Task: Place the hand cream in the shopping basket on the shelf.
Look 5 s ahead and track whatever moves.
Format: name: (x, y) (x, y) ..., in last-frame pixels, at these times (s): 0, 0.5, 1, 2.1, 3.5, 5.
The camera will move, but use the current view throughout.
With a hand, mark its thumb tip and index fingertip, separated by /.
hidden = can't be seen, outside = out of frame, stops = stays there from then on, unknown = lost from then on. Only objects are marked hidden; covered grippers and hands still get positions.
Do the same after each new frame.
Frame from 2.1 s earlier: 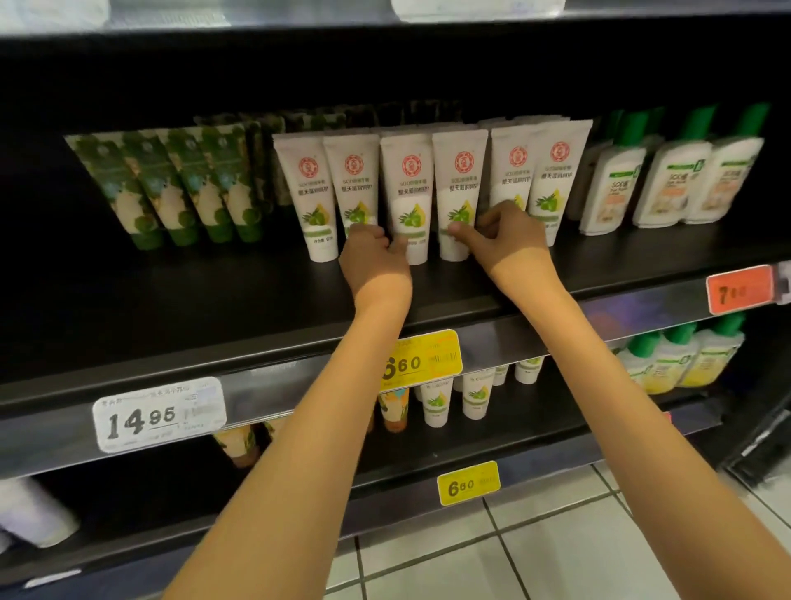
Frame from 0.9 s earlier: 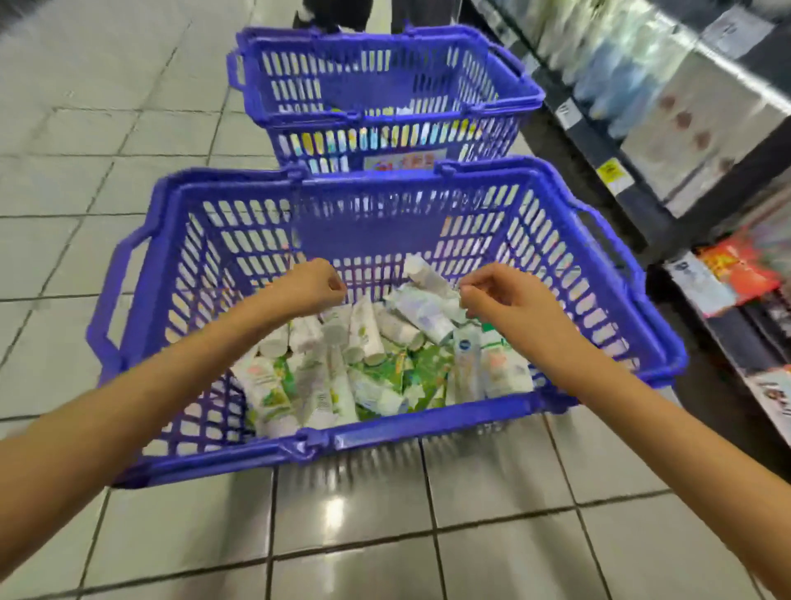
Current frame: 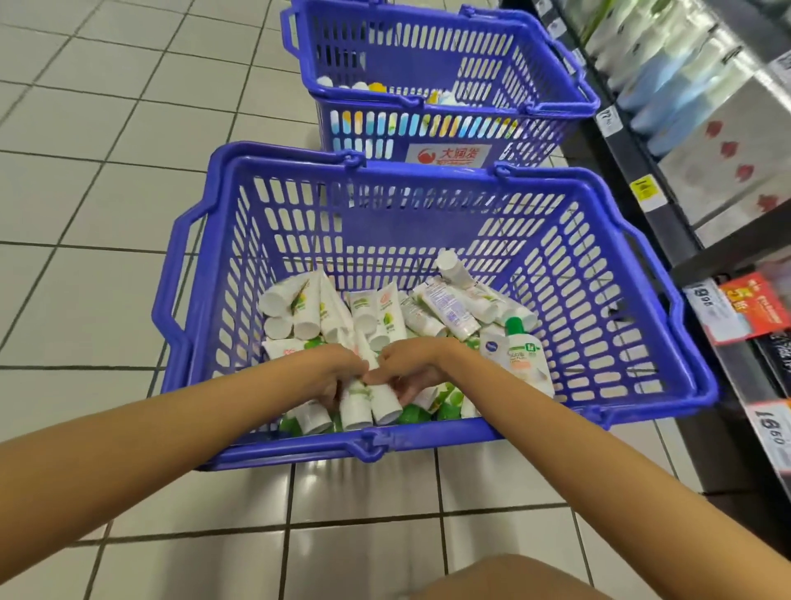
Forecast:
white hand cream tube with green olive print: (355, 396) (634, 320) hidden hidden hidden hidden
white hand cream tube with green olive print: (379, 390) (760, 343) hidden hidden hidden hidden
left hand: (374, 370)/(367, 376) (656, 328)/(689, 323) unknown
right hand: (364, 382)/(368, 389) (695, 333)/(670, 332) unknown

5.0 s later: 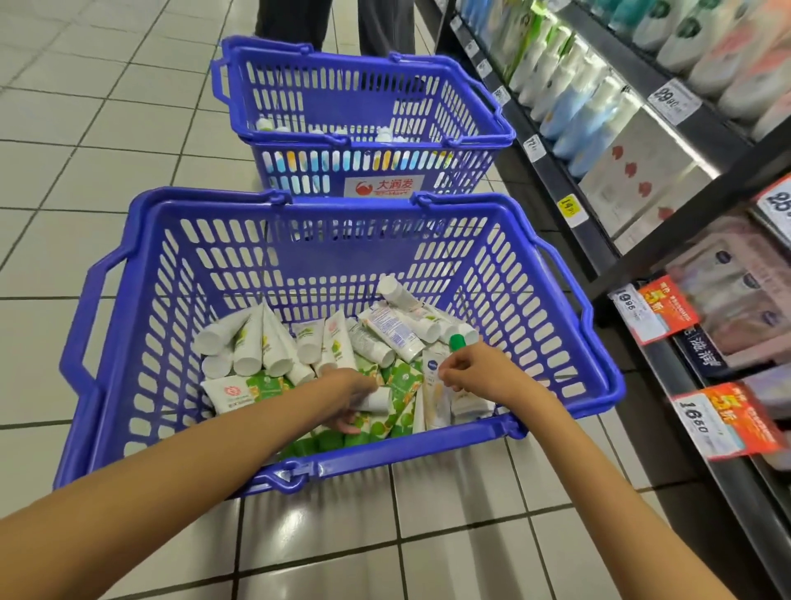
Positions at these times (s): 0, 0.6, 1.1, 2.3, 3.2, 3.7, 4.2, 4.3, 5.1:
white hand cream tube with green olive print: (368, 400) (323, 345) (294, 238) outside hidden hidden hidden hidden hidden
left hand: (375, 392)/(352, 392) (346, 330)/(343, 320) (288, 223)/(298, 230) outside unknown
right hand: (439, 369)/(438, 370) (429, 361)/(425, 359) (366, 360)/(374, 353) unknown

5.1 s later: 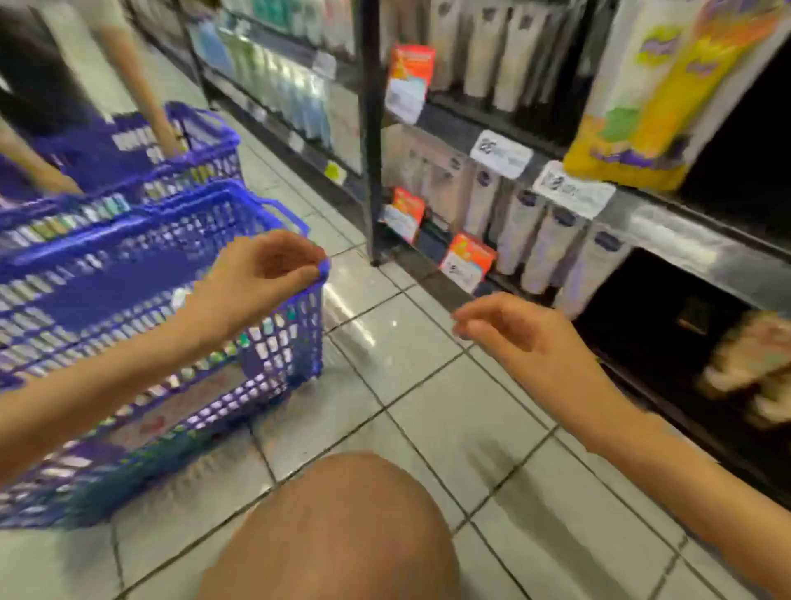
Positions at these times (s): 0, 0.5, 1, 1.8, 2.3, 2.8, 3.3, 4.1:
white hand cream tube with green olive print: hidden hidden hidden hidden (110, 366) (110, 375) (109, 368) (334, 185)
white hand cream tube with green olive print: hidden hidden hidden hidden (136, 362) (144, 366) (152, 338) (380, 195)
left hand: (315, 279)/(327, 261) (92, 347)/(98, 341) (158, 368)/(157, 373) (118, 360)/(130, 369) (122, 377)/(109, 380) (118, 377)/(99, 384) (116, 364)/(127, 362) (346, 214)/(357, 196)
right hand: (461, 326)/(448, 324) (176, 305)/(163, 305) (166, 296)/(180, 310) (185, 339)/(191, 349) (154, 363)/(158, 362) (148, 383)/(161, 364) (147, 334)/(147, 340) (390, 199)/(372, 206)

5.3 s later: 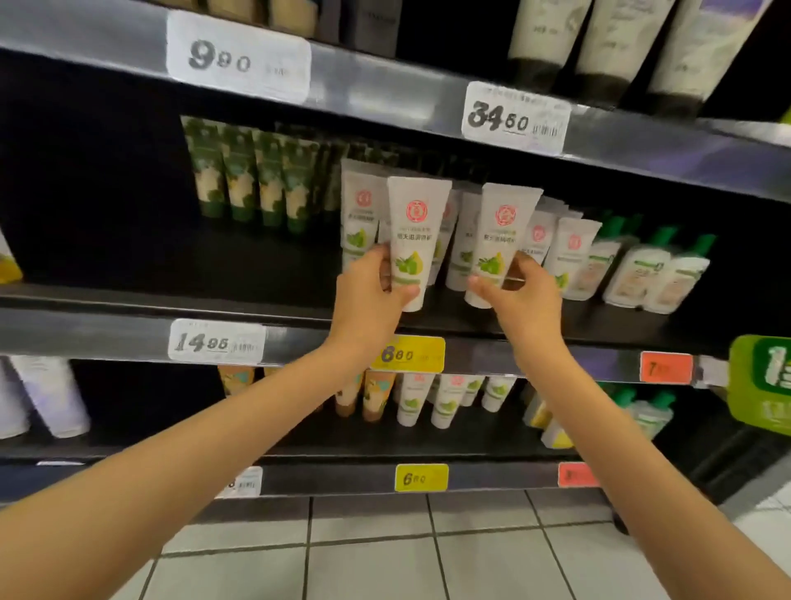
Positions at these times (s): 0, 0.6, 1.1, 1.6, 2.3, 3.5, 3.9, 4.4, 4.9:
white hand cream tube with green olive print: (414, 240) (443, 245) (448, 242) hidden hidden hidden hidden hidden hidden
white hand cream tube with green olive print: (499, 244) (483, 250) (487, 246) hidden hidden hidden hidden hidden hidden
left hand: (417, 282)/(410, 250) (439, 280)/(424, 267) (421, 278)/(410, 266) unknown
right hand: (470, 269)/(484, 254) (468, 282)/(483, 276) (463, 287)/(474, 280) outside unknown

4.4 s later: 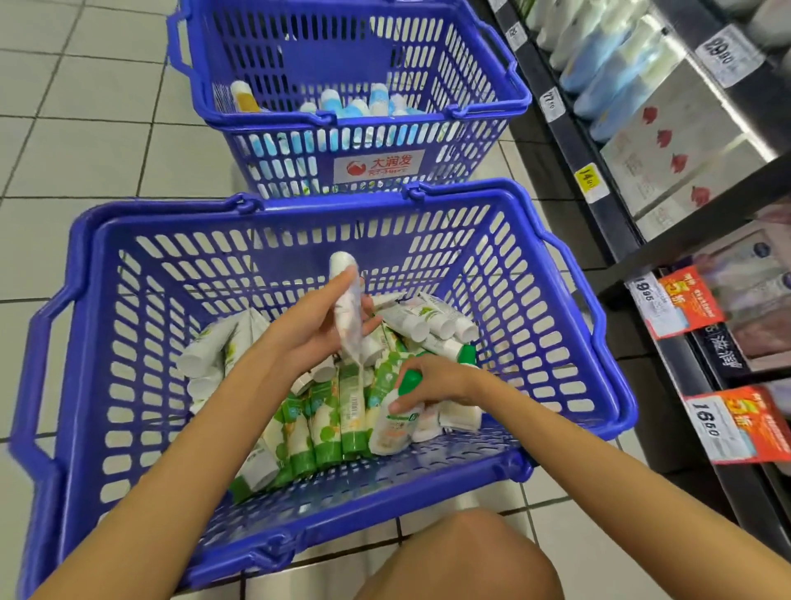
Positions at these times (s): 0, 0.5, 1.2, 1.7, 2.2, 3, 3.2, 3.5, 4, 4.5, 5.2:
white and peach Vaseline tube: (347, 306) (372, 288) (545, 366) outside outside outside outside outside outside outside hidden
white SOD lotion bottle with green cap: (397, 417) (391, 378) (633, 411) outside outside outside outside outside outside outside hidden
left hand: (357, 271)/(371, 283) (371, 269)/(385, 265) (516, 330)/(507, 333) outside outside outside outside outside outside outside unknown
right hand: (389, 408)/(396, 388) (393, 368)/(394, 342) (596, 384)/(590, 347) outside outside outside outside outside outside outside unknown

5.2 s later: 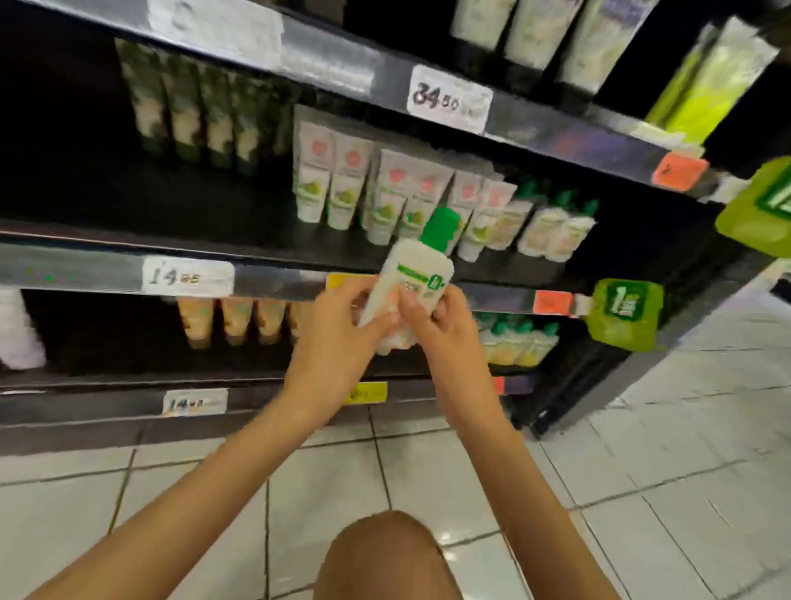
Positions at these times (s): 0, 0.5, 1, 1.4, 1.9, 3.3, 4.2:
white SOD lotion bottle with green cap: (409, 285) (564, 284) (567, 235) (588, 236) (600, 235) (600, 235) (589, 236)
left hand: (403, 307)/(404, 279) (532, 308)/(546, 285) (469, 303)/(476, 283) (455, 320)/(457, 301) (450, 309)/(457, 295) (433, 307)/(444, 291) (435, 302)/(442, 285)
right hand: (398, 296)/(407, 283) (509, 293)/(536, 281) (537, 240)/(569, 232) (559, 246)/(594, 246) (512, 222)/(535, 215) (563, 196)/(569, 191) (552, 252)/(597, 248)

